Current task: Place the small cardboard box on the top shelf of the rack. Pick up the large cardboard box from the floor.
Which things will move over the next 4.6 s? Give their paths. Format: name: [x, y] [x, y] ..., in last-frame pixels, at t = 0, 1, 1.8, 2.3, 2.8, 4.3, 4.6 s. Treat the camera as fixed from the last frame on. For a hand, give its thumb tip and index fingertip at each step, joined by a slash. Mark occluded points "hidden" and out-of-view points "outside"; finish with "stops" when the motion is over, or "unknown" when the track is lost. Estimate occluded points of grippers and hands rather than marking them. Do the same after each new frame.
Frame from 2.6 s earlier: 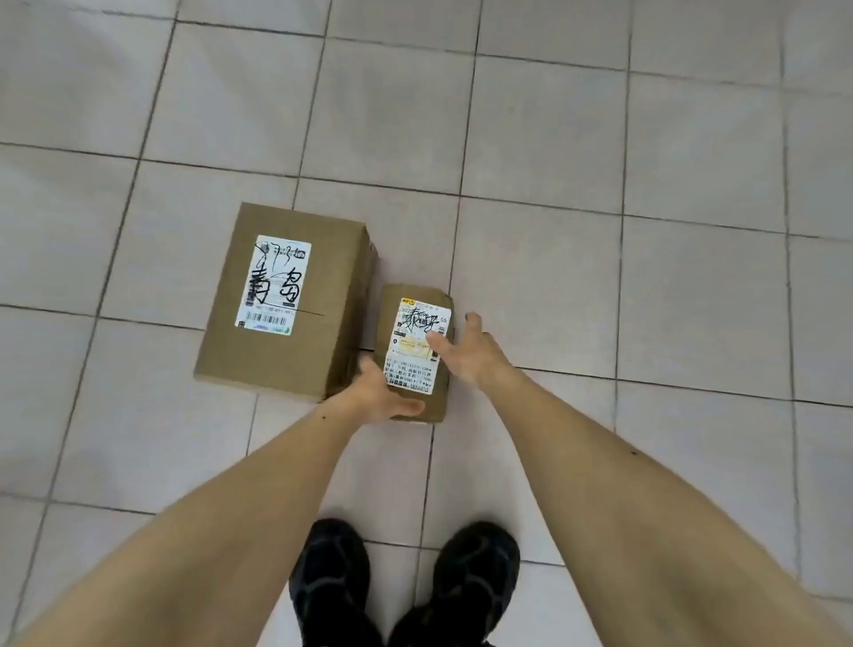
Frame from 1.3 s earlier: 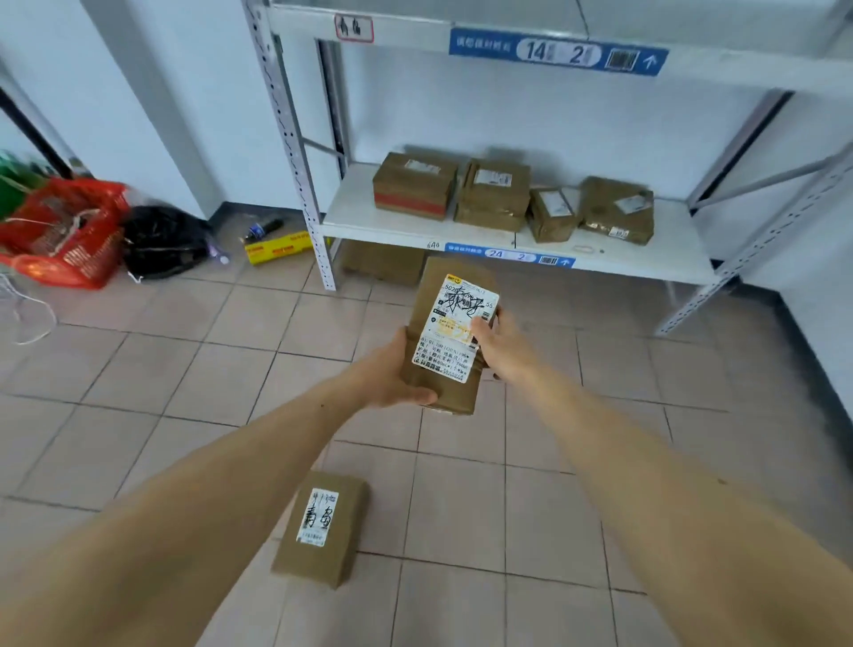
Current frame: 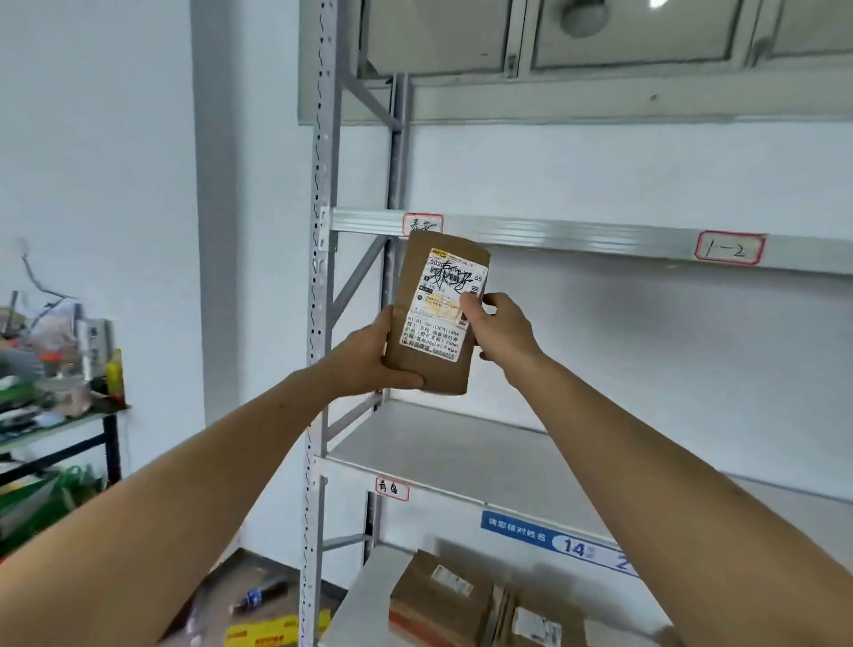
small cardboard box with white and yellow label: [437, 313] [415, 150] [412, 185] [414, 187] [408, 187] hidden hidden
left hand: [425, 383]/[412, 311] [408, 177]/[409, 147] [406, 192]/[402, 192] [406, 197]/[402, 192] [393, 184]/[387, 157] outside outside
right hand: [463, 289]/[474, 298] [426, 132]/[427, 146] [412, 179]/[426, 183] [416, 194]/[431, 197] [443, 204]/[462, 201] outside outside

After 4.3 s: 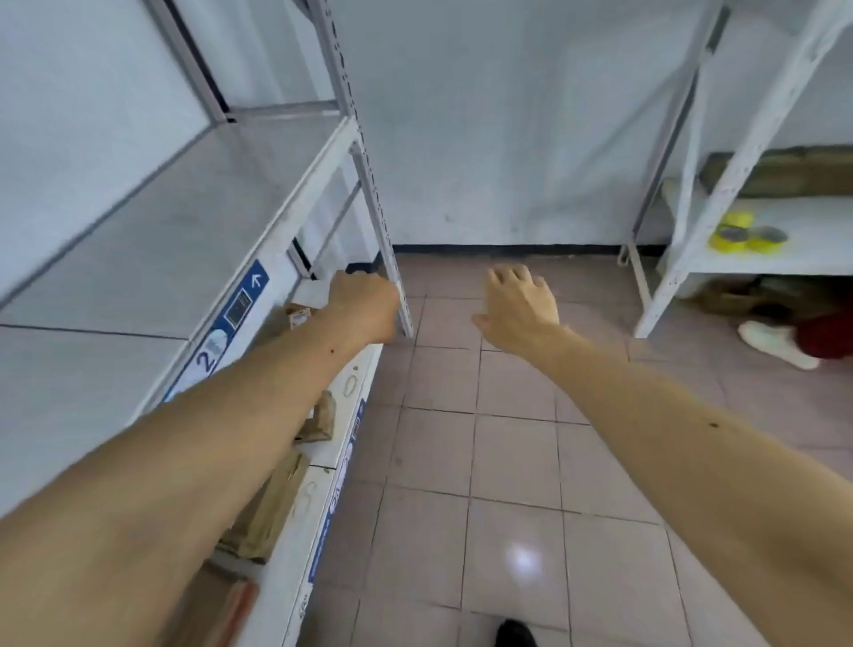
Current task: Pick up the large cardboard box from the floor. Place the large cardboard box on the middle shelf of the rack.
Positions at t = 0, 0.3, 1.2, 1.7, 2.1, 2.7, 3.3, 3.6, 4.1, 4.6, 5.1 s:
large cardboard box with white label: hidden outside outside outside outside outside [722, 603] [698, 553] [432, 432] outside hidden
left hand: [381, 318]/[376, 312] [490, 410]/[488, 405] outside outside outside outside outside/[691, 614] outside/[651, 563] [479, 615]/[368, 446] outside unknown
right hand: [476, 309]/[485, 283] [589, 432]/[608, 412] outside outside outside outside outside/[805, 596] [770, 608]/[789, 530] [499, 475]/[542, 346] outside unknown

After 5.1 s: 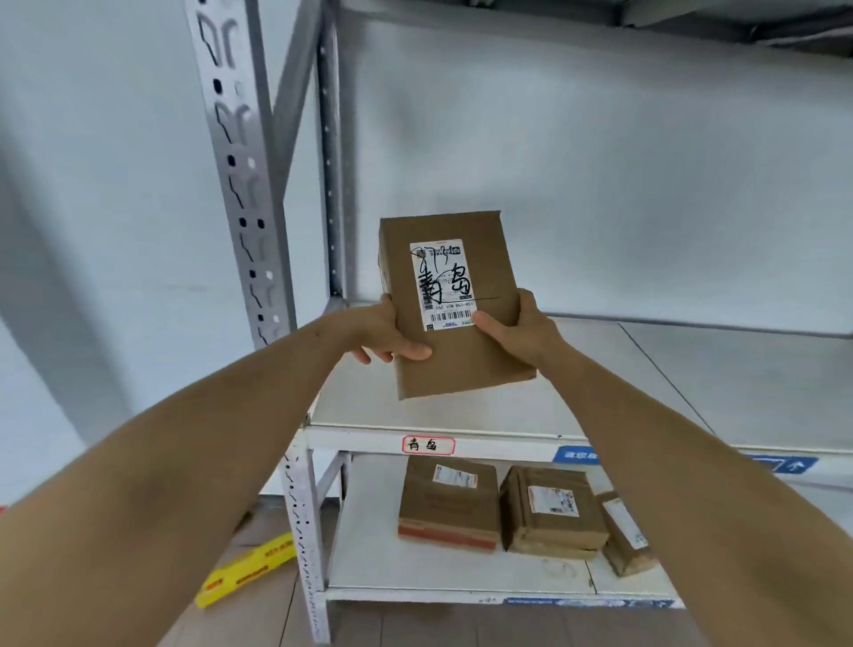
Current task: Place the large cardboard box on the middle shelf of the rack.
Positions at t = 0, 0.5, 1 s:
large cardboard box with white label: [454, 303] [422, 322] [416, 328]
left hand: [430, 356]/[407, 308] [399, 325]/[377, 309] [394, 318]/[377, 305]
right hand: [474, 311]/[507, 294] [431, 302]/[472, 306] [423, 302]/[461, 312]

